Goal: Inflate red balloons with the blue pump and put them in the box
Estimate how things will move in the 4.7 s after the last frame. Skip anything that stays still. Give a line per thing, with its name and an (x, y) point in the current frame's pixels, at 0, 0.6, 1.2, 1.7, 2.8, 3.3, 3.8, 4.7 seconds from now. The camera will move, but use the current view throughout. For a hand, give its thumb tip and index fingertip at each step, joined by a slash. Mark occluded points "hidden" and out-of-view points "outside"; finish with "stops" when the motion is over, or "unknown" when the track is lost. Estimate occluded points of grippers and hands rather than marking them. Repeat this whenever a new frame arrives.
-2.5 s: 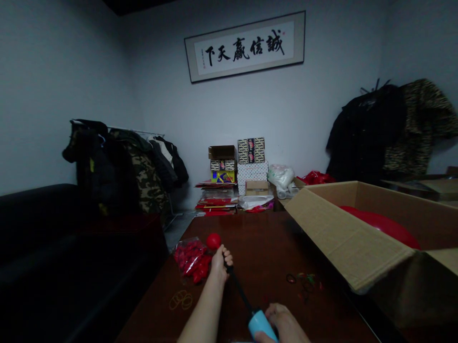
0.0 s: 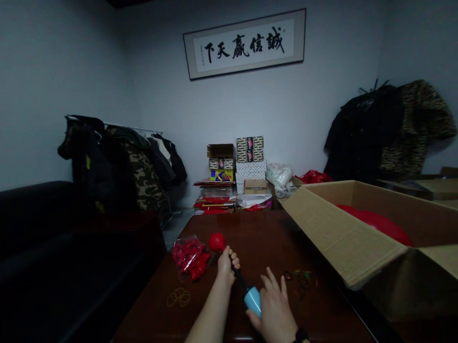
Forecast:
blue hand pump: (253, 300) (263, 322) (254, 310) (259, 315) (261, 327) (249, 299) (267, 334) (267, 338)
red balloon: (217, 242) (212, 240) (219, 241) (214, 245) (214, 239) (228, 240) (221, 242) (221, 240)
left hand: (230, 245)/(230, 253) (224, 240)/(223, 250) (231, 248)/(231, 257) (230, 248)/(229, 256) (228, 243)/(228, 251) (238, 251)/(239, 261) (231, 246)/(230, 255) (231, 246)/(230, 254)
right hand: (251, 312)/(257, 295) (260, 325)/(262, 311) (251, 313)/(257, 305) (255, 315)/(259, 307) (255, 332)/(261, 322) (245, 296)/(251, 294) (263, 336)/(268, 328) unknown

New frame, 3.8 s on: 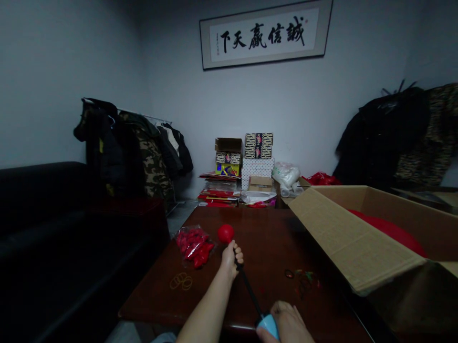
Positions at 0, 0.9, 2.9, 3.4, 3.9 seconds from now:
blue hand pump: (268, 326) (267, 330) (271, 335) (274, 335) (272, 325)
red balloon: (225, 233) (226, 232) (220, 247) (224, 247) (233, 242)
left hand: (235, 239)/(234, 247) (235, 239)/(234, 246) (231, 251)/(235, 246) (237, 246)/(243, 244) (244, 252)/(247, 256)

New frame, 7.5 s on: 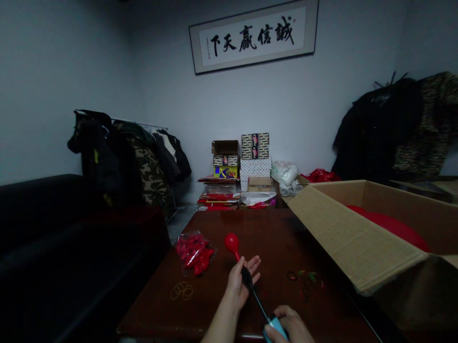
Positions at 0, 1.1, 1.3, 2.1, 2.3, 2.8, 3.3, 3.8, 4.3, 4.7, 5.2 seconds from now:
blue hand pump: (275, 327) (266, 326) (269, 326) (252, 297) (260, 315) (273, 324) (261, 301) (269, 321) (272, 326) (258, 297) (258, 296)
red balloon: (231, 242) (211, 233) (212, 236) (219, 230) (212, 229) (221, 223) (236, 239) (228, 231) (227, 230) (239, 237) (236, 234)
left hand: (245, 257)/(245, 266) (227, 241)/(225, 248) (226, 241)/(225, 248) (234, 241)/(234, 252) (227, 238)/(226, 247) (234, 236)/(234, 245) (251, 251)/(252, 261) (241, 242)/(241, 249) (240, 242)/(239, 249) (248, 253)/(248, 261) (247, 246)/(246, 254)
right hand: (265, 320)/(271, 331) (257, 329)/(266, 324) unknown

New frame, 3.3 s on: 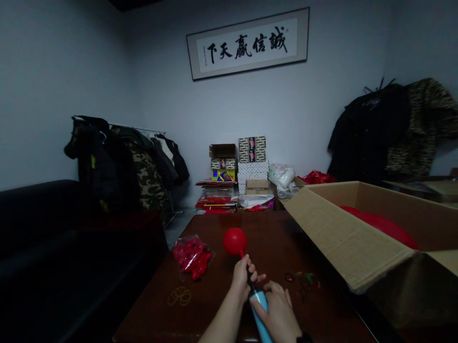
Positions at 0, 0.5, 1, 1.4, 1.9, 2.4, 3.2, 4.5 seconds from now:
blue hand pump: (259, 302) (266, 322) (269, 326) (256, 298) (255, 297) (265, 327) (255, 307) (262, 317)
red balloon: (234, 241) (226, 233) (225, 232) (237, 239) (234, 236) (223, 228) (232, 249) (227, 238)
left hand: (249, 253)/(250, 262) (238, 244)/(238, 251) (237, 244)/(237, 251) (246, 254)/(246, 262) (244, 248)/(244, 256) (233, 238)/(232, 244) (246, 261)/(246, 271) (241, 250)/(241, 258)
right hand: (255, 295)/(259, 293) (261, 326)/(268, 319) (262, 322)/(267, 325) (252, 291)/(256, 294) (252, 294)/(258, 290) (263, 332)/(266, 318) (250, 301)/(255, 293) (256, 309)/(262, 303)

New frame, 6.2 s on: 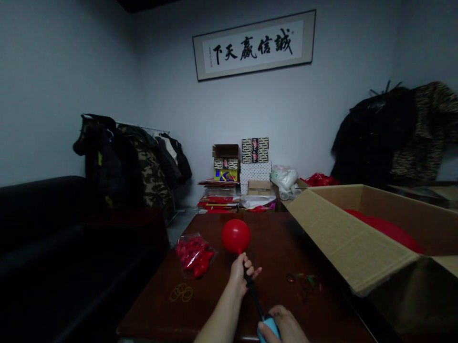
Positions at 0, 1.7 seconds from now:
blue hand pump: (269, 328) (264, 318)

